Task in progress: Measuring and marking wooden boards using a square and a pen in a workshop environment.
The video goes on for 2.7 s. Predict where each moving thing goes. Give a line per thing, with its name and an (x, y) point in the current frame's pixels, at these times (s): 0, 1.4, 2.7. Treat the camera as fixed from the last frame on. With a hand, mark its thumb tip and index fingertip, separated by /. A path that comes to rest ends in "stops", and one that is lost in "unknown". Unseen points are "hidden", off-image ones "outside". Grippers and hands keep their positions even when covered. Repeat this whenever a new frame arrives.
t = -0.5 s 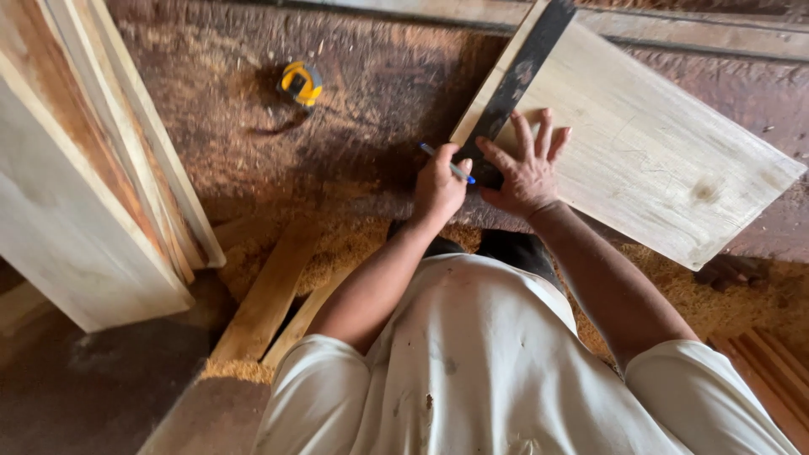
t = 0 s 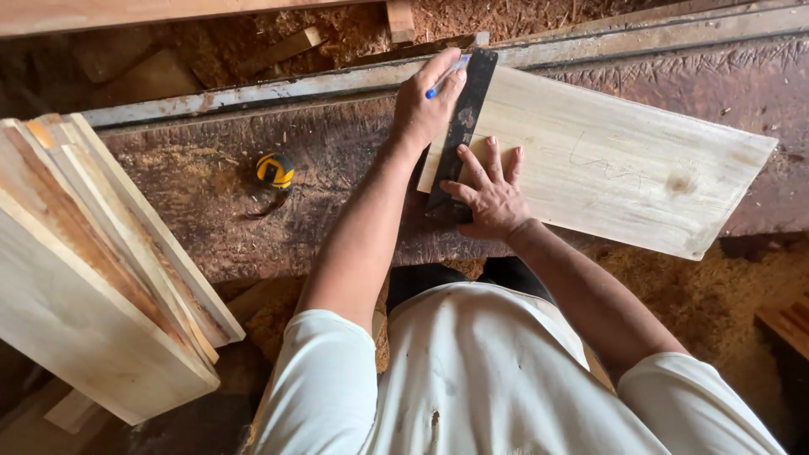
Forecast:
black metal try square: (463, 126) (459, 125) (343, 165)
blue pen: (446, 77) (404, 211) (422, 153)
left hand: (460, 73)/(459, 54) (426, 205)/(427, 202) (439, 160)/(423, 140)
right hand: (464, 233)/(441, 183) (462, 231)/(441, 182) (694, 226)/(700, 244)

